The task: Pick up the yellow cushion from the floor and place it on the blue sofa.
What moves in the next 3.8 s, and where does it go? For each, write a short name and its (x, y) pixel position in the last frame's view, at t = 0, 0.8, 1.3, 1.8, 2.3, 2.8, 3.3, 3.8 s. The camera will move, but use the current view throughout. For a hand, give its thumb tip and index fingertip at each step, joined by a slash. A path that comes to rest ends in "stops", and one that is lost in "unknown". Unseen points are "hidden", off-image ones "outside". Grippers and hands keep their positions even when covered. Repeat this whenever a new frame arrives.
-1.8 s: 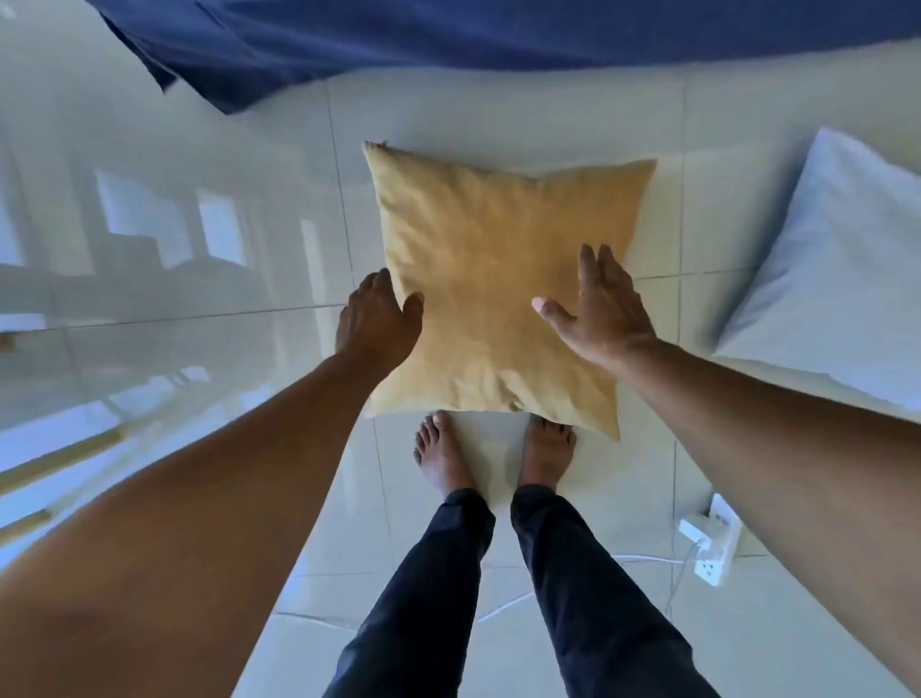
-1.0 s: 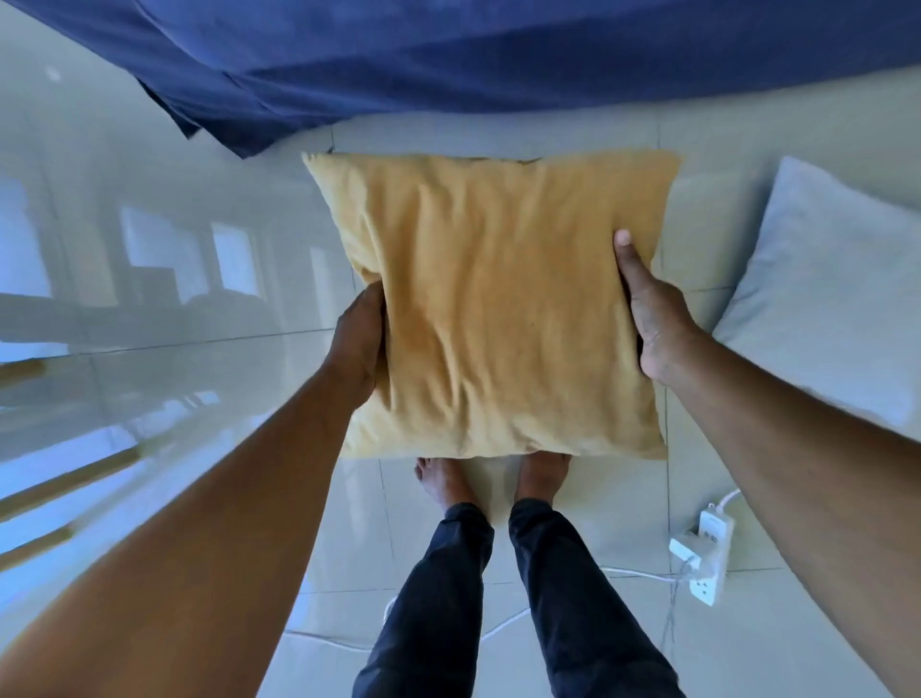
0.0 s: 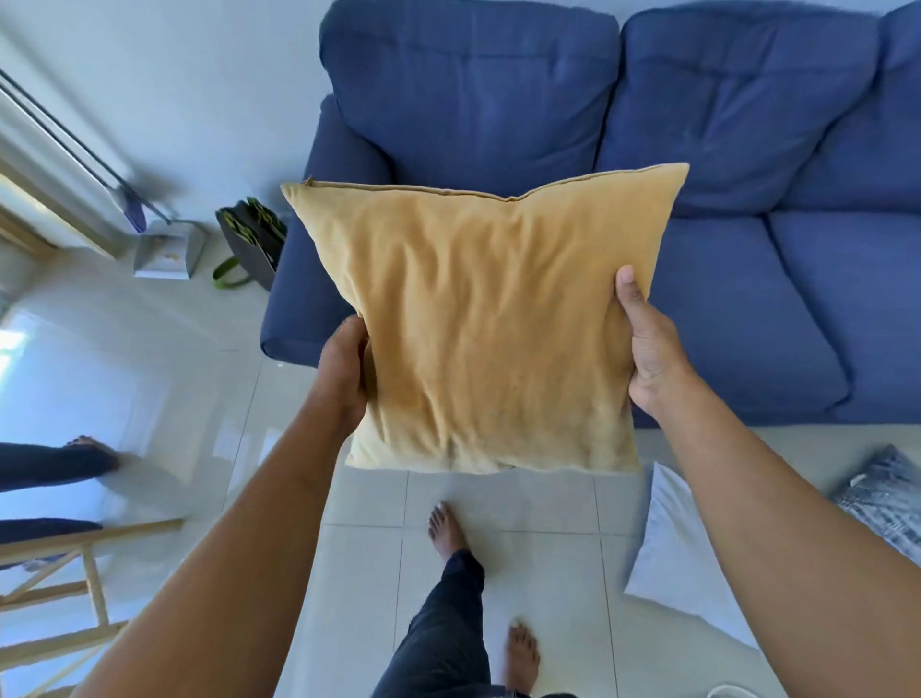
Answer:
yellow cushion: (492, 328) (495, 199) (487, 198) (488, 200) (487, 201) (485, 211) (476, 206) (476, 206)
left hand: (377, 328)/(392, 337) (391, 162)/(396, 145) (408, 142)/(415, 124) (419, 142)/(427, 132) (399, 65)/(396, 78) (398, 76)/(394, 83) (400, 92)/(400, 108) (526, 112)/(516, 102)
right hand: (614, 267)/(591, 288) (587, 91)/(582, 118) (548, 90)/(550, 114) (532, 90)/(543, 120) (558, 65)/(560, 72) (562, 70)/(564, 76) (562, 82)/(578, 102) (604, 130)/(638, 130)

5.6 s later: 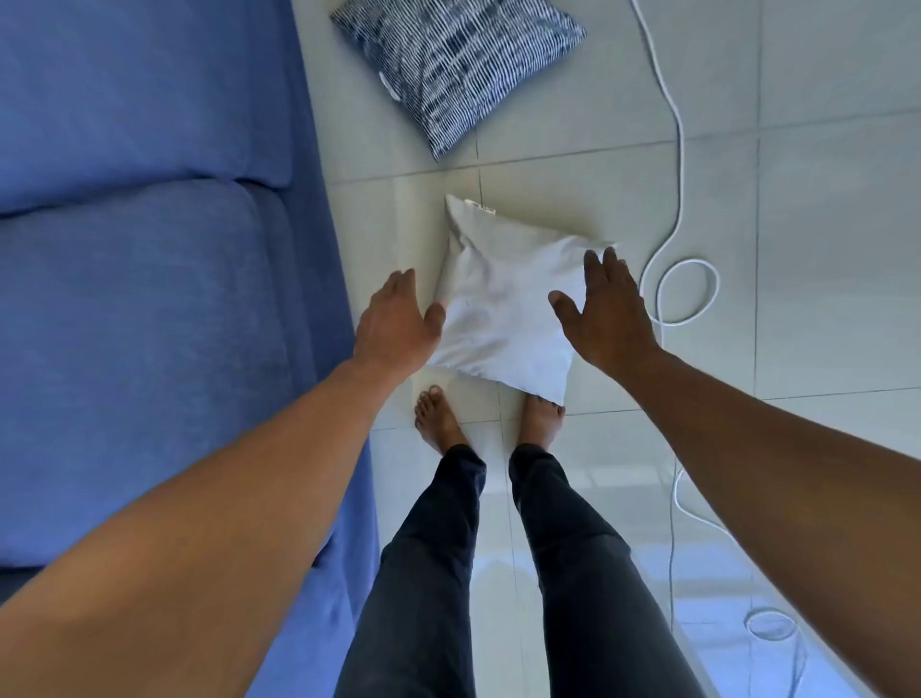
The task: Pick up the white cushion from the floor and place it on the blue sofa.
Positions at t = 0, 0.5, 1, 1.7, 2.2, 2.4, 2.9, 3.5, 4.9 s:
white cushion: (511, 299) (508, 293) (509, 286) (428, 193) (140, 187) (63, 238) outside outside outside
left hand: (436, 301)/(404, 270) (463, 261)/(436, 264) (466, 266)/(464, 274) (110, 184)/(154, 187) outside outside outside outside outside
right hand: (558, 294)/(597, 257) (562, 291)/(592, 293) (558, 264)/(574, 279) (506, 86)/(526, 86) outside outside outside outside outside

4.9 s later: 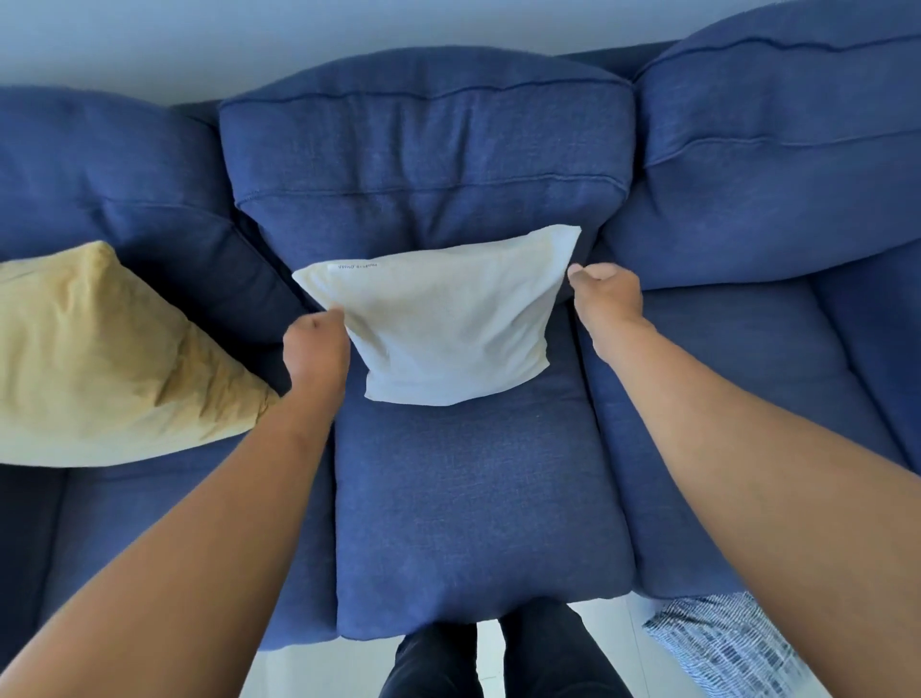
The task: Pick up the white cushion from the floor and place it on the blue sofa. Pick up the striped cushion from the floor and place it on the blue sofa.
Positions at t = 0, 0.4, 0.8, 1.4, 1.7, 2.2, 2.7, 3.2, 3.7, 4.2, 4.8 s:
black and white striped cushion: (727, 645) (727, 645) (727, 645) (727, 645) (727, 645) (727, 645) (727, 645) (763, 646) outside outside outside
left hand: (341, 313)/(347, 337) (538, 361)/(523, 326) (817, 551)/(807, 477) outside outside outside (781, 611)/(776, 582) (771, 604)/(740, 590) outside outside outside
right hand: (576, 267)/(576, 281) (673, 387)/(703, 375) (898, 603)/outside outside outside outside (828, 664)/(851, 675) (831, 656)/(805, 663) outside outside outside

